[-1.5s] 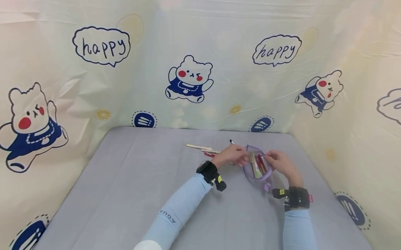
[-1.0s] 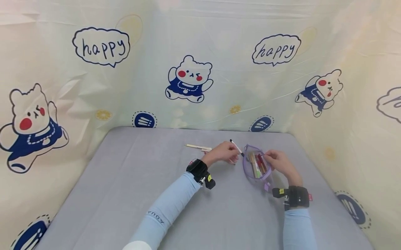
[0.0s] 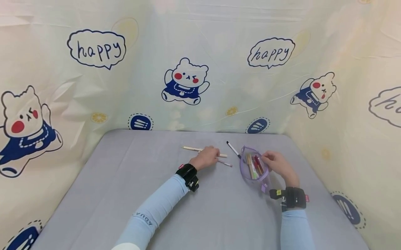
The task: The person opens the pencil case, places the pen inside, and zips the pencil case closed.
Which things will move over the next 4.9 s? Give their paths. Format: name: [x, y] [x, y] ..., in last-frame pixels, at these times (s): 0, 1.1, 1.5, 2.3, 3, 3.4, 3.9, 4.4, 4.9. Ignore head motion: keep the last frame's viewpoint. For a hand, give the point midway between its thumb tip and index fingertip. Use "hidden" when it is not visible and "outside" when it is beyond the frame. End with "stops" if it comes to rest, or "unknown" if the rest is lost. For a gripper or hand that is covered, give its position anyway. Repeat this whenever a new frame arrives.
red pen: [219, 161] [216, 162] [218, 165] [232, 167] [244, 166] [253, 167] [254, 169] hidden hidden
left hand: [213, 158] [208, 163] [212, 166] [227, 167] [240, 165] [245, 162] [241, 161] [231, 161] [219, 158]

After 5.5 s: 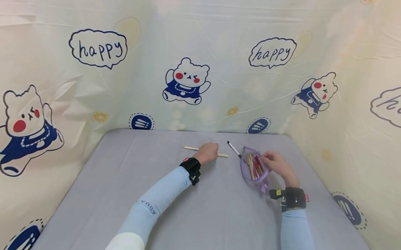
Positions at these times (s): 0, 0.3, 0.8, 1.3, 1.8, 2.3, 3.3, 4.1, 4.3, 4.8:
cream pen: [217, 154] [217, 154] [217, 154] [217, 154] [218, 153] [222, 156] [236, 159] [247, 163] [254, 166] [251, 166]
left hand: [210, 154] [210, 154] [209, 154] [209, 153] [210, 154] [216, 157] [232, 161] [243, 165] [247, 163] [243, 162]

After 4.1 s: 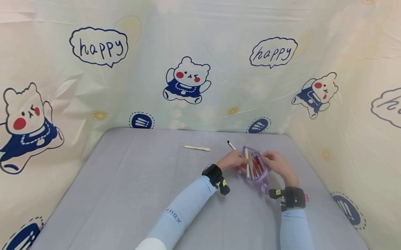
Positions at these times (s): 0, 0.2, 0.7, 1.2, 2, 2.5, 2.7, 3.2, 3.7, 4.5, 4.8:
left hand: [243, 164] [247, 162] [243, 161] [233, 156] [220, 150] [209, 144] [204, 144] [196, 145] [190, 148] [192, 151] [197, 155]

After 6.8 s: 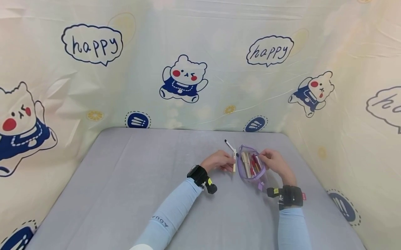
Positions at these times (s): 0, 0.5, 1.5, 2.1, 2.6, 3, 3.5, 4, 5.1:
cream pen: [234, 160] [243, 161] [250, 163] stops
left hand: [230, 163] [238, 164] [233, 156] [227, 151] [225, 147] [227, 148] [230, 150] [230, 153] [224, 154]

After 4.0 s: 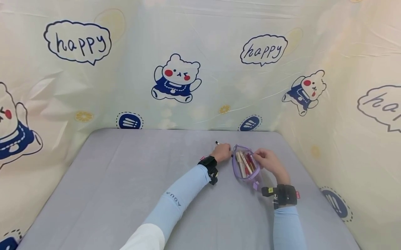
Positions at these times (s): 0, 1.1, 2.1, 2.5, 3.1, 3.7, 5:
black and white pen: [224, 149] [220, 152] [222, 154] [229, 158] [237, 161] [246, 164] [247, 165]
left hand: [225, 153] [219, 155] [218, 156] [225, 159] [234, 162] [242, 161] [228, 151]

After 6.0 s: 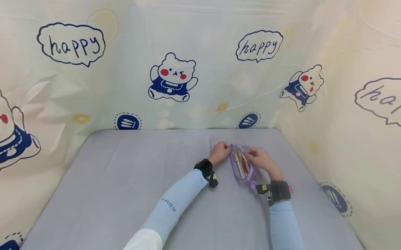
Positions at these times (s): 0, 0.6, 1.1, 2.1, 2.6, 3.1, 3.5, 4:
right hand: [240, 156] [237, 159] [235, 143] [230, 143] [229, 146] stops

